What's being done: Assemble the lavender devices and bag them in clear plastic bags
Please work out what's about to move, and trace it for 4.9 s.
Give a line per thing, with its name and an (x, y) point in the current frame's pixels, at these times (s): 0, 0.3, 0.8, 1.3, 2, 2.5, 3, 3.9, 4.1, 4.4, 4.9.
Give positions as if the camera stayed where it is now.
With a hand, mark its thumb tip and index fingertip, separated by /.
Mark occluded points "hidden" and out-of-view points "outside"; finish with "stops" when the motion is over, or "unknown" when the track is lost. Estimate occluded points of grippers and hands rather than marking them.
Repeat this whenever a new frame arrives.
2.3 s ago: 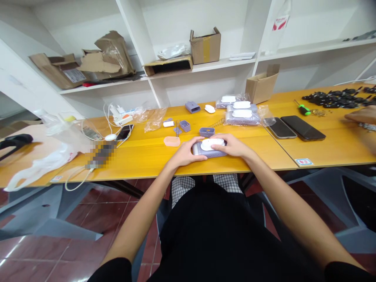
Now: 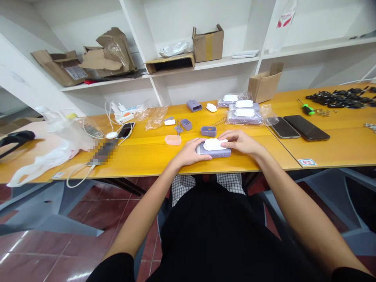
lavender device with white oval top: (213, 149) (211, 148) (213, 147) (211, 147) (211, 149) (211, 145) stops
left hand: (212, 158)/(209, 141) (211, 156)/(208, 141) (211, 157)/(209, 140) (211, 157)/(208, 141) (210, 159)/(207, 141) (210, 155)/(207, 139) (206, 155)/(204, 136) (198, 154)/(200, 137) (199, 153)/(198, 134) (187, 150)/(191, 139) (190, 149)/(192, 139)
right hand: (220, 145)/(216, 142) (214, 145)/(209, 141) (218, 144)/(220, 144) (213, 146)/(214, 144) (222, 148)/(221, 142) (216, 148)/(216, 140) (213, 149)/(212, 137) (227, 147)/(226, 139) (229, 145)/(228, 137) stops

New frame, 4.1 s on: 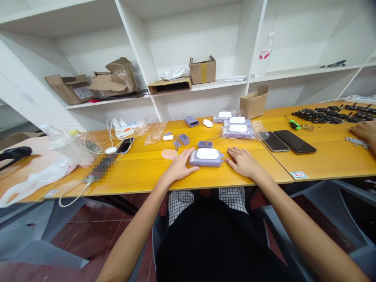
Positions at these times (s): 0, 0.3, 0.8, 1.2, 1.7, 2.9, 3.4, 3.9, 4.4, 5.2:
small lavender plastic insert: (177, 143) (177, 143) (177, 143) (177, 143) (177, 143) (182, 141) (174, 133) (210, 158) (210, 161) (211, 164)
long metal coil spring: hidden (176, 138) (176, 138) (176, 138) (176, 138) (183, 135) (177, 126) (219, 152) (222, 155) (223, 147)
left hand: (197, 168)/(196, 149) (186, 164)/(190, 153) (189, 163)/(190, 153) (189, 163)/(190, 154) (187, 160)/(188, 156) (181, 145)/(182, 142) (173, 138)/(173, 137) (205, 164)/(208, 163) (207, 166)/(210, 161) (210, 169)/(210, 165)
right hand: (226, 159)/(225, 151) (227, 159)/(226, 151) (226, 160)/(226, 151) (226, 160)/(226, 151) (225, 160)/(226, 152) (212, 159)/(211, 152) (212, 159)/(210, 152) (230, 151)/(222, 140) (221, 161)/(216, 158) (214, 163)/(211, 157)

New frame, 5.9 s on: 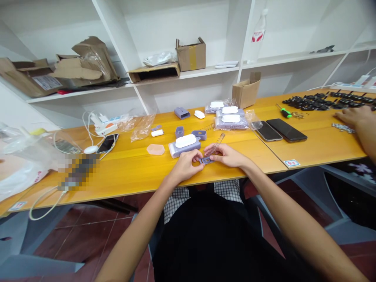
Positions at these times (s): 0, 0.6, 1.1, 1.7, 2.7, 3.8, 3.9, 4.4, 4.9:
long metal coil spring: (217, 143) (219, 143) (219, 142) (220, 142) (221, 146) (225, 148) (225, 148) (225, 149) (224, 154)
right hand: (208, 159)/(204, 155) (211, 161)/(207, 158) (210, 165)/(208, 157) (211, 166)/(209, 158) (209, 162)/(209, 156) (211, 163)/(216, 157) (211, 163)/(217, 156) (210, 165)/(217, 157) (214, 166)/(214, 160)

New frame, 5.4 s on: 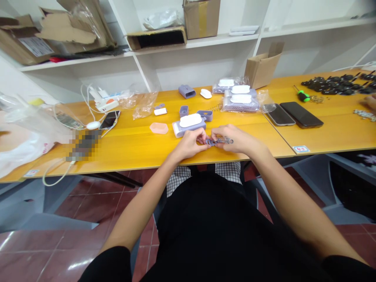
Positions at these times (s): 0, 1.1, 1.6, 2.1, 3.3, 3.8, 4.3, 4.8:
long metal coil spring: (223, 141) (228, 135) (232, 131) (230, 130) (232, 130) (231, 129) (222, 136) (224, 133)
left hand: (212, 147)/(203, 143) (211, 148)/(202, 143) (210, 146)/(205, 143) (211, 139)/(211, 140) (209, 137)/(208, 140) (210, 137)/(209, 137) (210, 144)/(211, 138) (211, 142)/(211, 138)
right hand: (217, 145)/(217, 144) (217, 145)/(219, 142) (214, 143)/(220, 135) (211, 140)/(217, 133) (215, 136)/(223, 133) (215, 136)/(223, 132) (218, 139)/(221, 135) (214, 142)/(217, 138)

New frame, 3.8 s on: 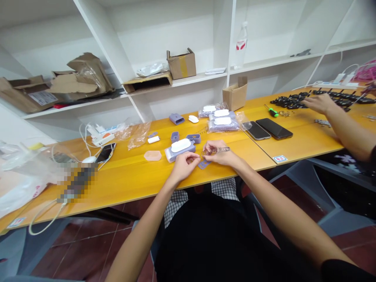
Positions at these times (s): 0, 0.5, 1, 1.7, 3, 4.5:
small lavender plastic insert: (203, 164) (200, 163) (196, 160) (200, 159) (200, 163) (202, 162)
long metal coil spring: (217, 150) (211, 157) (212, 154) (216, 154) (216, 152) (218, 150)
left hand: (201, 160)/(200, 159) (202, 166)/(201, 160) (202, 164)/(202, 160) (202, 165)/(202, 158) stops
right hand: (204, 158)/(211, 154) (208, 160)/(209, 157) (205, 164)/(207, 159) (206, 162)/(208, 158) (204, 166)/(207, 157) (207, 164)/(210, 155)

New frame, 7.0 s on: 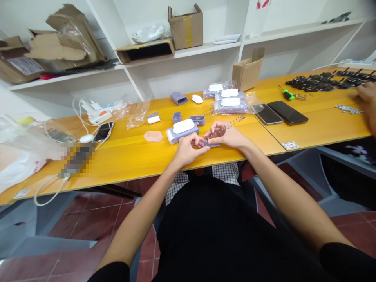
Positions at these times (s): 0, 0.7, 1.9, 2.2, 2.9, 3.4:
long metal coil spring: (227, 128) (227, 130) (226, 129) (224, 133) (218, 138) (222, 136)
left hand: (209, 148)/(195, 146) (209, 151)/(208, 145) (206, 141)/(207, 147) (206, 141)/(206, 146) (202, 138)/(203, 144) (200, 134)/(200, 139)
right hand: (208, 144)/(214, 134) (211, 146)/(215, 136) (206, 145)/(214, 136) (206, 146)/(204, 141) (205, 146)/(200, 142) (205, 141)/(202, 137)

